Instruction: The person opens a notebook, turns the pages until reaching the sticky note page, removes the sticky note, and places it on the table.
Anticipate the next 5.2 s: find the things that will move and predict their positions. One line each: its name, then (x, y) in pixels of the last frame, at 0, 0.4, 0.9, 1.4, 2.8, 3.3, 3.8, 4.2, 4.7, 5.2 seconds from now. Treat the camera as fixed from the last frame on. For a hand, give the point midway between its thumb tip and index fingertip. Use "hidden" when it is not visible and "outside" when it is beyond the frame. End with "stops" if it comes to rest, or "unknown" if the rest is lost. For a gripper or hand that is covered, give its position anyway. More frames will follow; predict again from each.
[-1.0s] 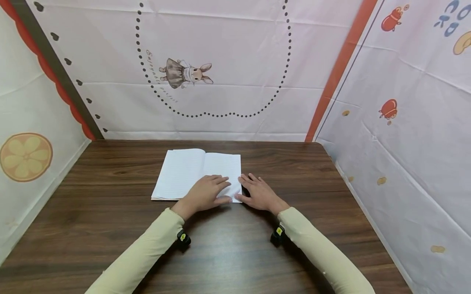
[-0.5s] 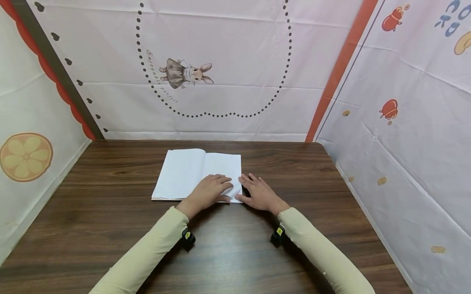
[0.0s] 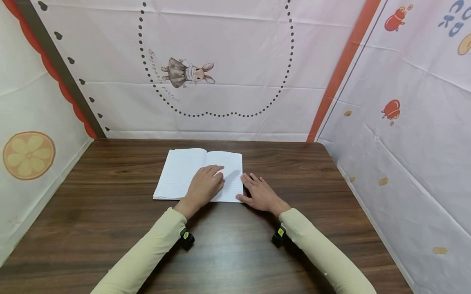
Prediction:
left hand: (219, 180) (207, 175) (177, 173) (157, 185) (168, 187) (171, 188) (168, 188) stops

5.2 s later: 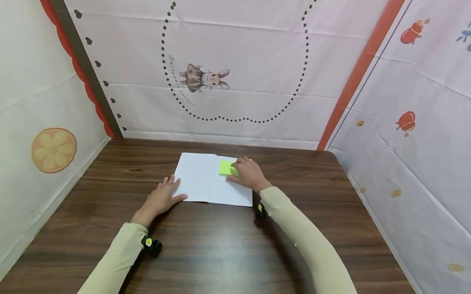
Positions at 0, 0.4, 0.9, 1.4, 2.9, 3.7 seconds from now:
neon green sticky note: (229, 168) (228, 168) (228, 166) (228, 163) (267, 175) (266, 179)
right hand: (226, 174) (225, 172) (226, 171) (227, 166) (267, 179) (263, 183)

